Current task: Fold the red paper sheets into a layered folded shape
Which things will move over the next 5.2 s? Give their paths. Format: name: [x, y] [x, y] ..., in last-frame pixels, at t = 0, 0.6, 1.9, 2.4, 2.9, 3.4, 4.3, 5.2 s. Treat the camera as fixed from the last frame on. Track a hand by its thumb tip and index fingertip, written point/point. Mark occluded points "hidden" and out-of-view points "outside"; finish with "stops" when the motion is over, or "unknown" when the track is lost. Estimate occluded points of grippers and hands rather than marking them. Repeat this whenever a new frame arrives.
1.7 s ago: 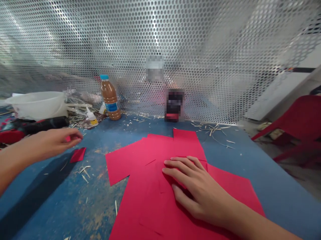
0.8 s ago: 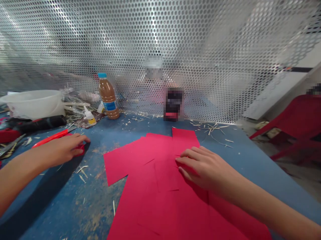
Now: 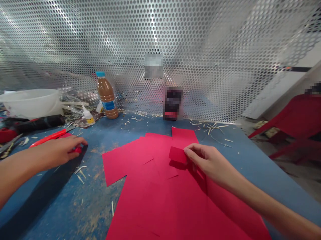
small red paper scrap: [77, 150] [153, 191] [98, 142] stops
small red paper scrap: [178, 155] [165, 176] [106, 138] stops
creased red paper square: [148, 213] [148, 213] [148, 213] [153, 196] [157, 180] [164, 187] [165, 189] [163, 194]
left hand: [79, 147]/[86, 147] [146, 177]/[159, 182] [104, 134]/[99, 129] [157, 227]/[156, 176] [149, 167]/[141, 172] [160, 187]/[154, 192] [162, 192]/[153, 196] [160, 184]/[152, 194]
right hand: [184, 148]/[189, 161] [171, 170]/[171, 179] [171, 177]/[166, 173] [176, 175]/[169, 173] [172, 192]/[162, 173] [165, 184]/[164, 187] [165, 186]/[171, 198] [164, 188]/[168, 197]

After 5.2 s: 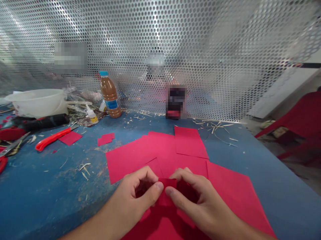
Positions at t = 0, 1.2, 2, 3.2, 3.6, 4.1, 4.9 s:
creased red paper square: [167, 192] [167, 193] [165, 192] [164, 187] [164, 187] [161, 183] [158, 179]
left hand: [163, 182]/[155, 192] [163, 183]/[156, 193] [164, 182]/[154, 191] [158, 180]/[151, 190] [157, 180]/[150, 190] [157, 176]/[150, 188] [154, 171]/[147, 183]
right hand: [167, 186]/[171, 195] [170, 181]/[175, 195] [172, 177]/[176, 191] [169, 177]/[173, 189] [169, 177]/[174, 192] [171, 178]/[171, 188] [174, 177]/[180, 194]

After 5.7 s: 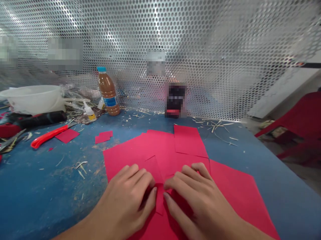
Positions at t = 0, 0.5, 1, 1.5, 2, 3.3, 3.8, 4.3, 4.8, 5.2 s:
creased red paper square: [159, 198] [164, 197] [163, 200] [160, 200] [160, 193] [152, 190] [155, 195] [155, 202] [156, 200] [158, 193]
left hand: [152, 186]/[150, 196] [153, 197]/[162, 202] [142, 221]/[164, 217] [146, 226]/[152, 230] [148, 222]/[158, 221] [153, 203]/[160, 182] [149, 184]/[152, 188] [156, 186]/[152, 188] [153, 177]/[150, 182] [155, 183]/[158, 176]
right hand: [171, 190]/[171, 197] [171, 196]/[170, 201] [171, 199]/[168, 201] [168, 197]/[170, 201] [172, 185]/[169, 193] [172, 182]/[167, 190] [174, 186]/[166, 176] [164, 207]/[151, 179] [158, 205]/[170, 196] [166, 184]/[167, 186]

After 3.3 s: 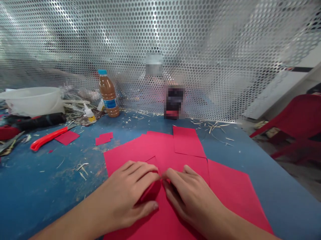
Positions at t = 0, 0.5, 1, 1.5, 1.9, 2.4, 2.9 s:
creased red paper square: [153, 190] [157, 194] [158, 201] [159, 199] [161, 192] [158, 187] [159, 187]
left hand: [155, 203]/[161, 182] [151, 184]/[153, 188] [158, 185]/[155, 187] [155, 176]/[152, 182] [158, 182]/[159, 176] [161, 189]/[155, 186] [154, 183]/[151, 189]
right hand: [172, 182]/[168, 189] [174, 185]/[167, 176] [166, 205]/[153, 178] [161, 203]/[172, 195] [168, 183]/[168, 185] [165, 186]/[164, 182] [164, 183]/[164, 189]

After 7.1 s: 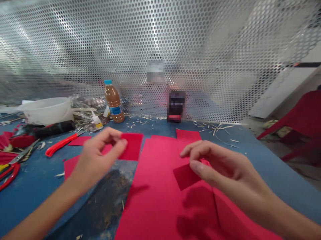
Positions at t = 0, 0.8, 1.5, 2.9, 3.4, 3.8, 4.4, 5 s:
red utility knife: [63, 143] [63, 143] [63, 143] [63, 143] [75, 136] [107, 143] [105, 145] [105, 145]
creased red paper square: [186, 176] [222, 185] [219, 159] [211, 166] [210, 165] [224, 158] [180, 164] [172, 173]
flat red paper square: [130, 147] [215, 183] [215, 183] [215, 183] [215, 183] [215, 183] hidden hidden
left hand: [123, 142]/[120, 143] [164, 204]/[160, 212] [160, 196]/[160, 203] unknown
right hand: [189, 164]/[191, 172] [220, 178]/[227, 188] [224, 151]/[225, 156] [214, 155]/[216, 163] [216, 155]/[217, 163] [231, 149]/[232, 155] [182, 154]/[185, 161] [177, 170]/[177, 174]

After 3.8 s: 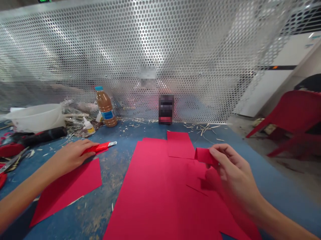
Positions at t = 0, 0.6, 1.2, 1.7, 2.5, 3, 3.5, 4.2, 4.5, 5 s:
creased red paper square: [205, 156] [165, 164] [159, 173] [161, 167] [156, 180] [158, 169] [160, 178] [161, 174] [157, 170] [160, 173]
left hand: [99, 148]/[101, 147] [158, 170]/[158, 154] [155, 171]/[156, 176] [148, 164]/[147, 170] [153, 181]/[155, 175] [150, 169]/[152, 167] [159, 179]/[160, 186] [149, 173]/[151, 180] [151, 165]/[150, 171] [158, 172]/[160, 172]
right hand: [210, 147]/[212, 153] [166, 154]/[171, 161] [163, 169]/[162, 174] [166, 161]/[167, 166] [165, 177]/[160, 186] [166, 169]/[163, 173] [171, 188]/[163, 183] [171, 170]/[165, 162] [161, 166]/[164, 171] [158, 169]/[173, 175]

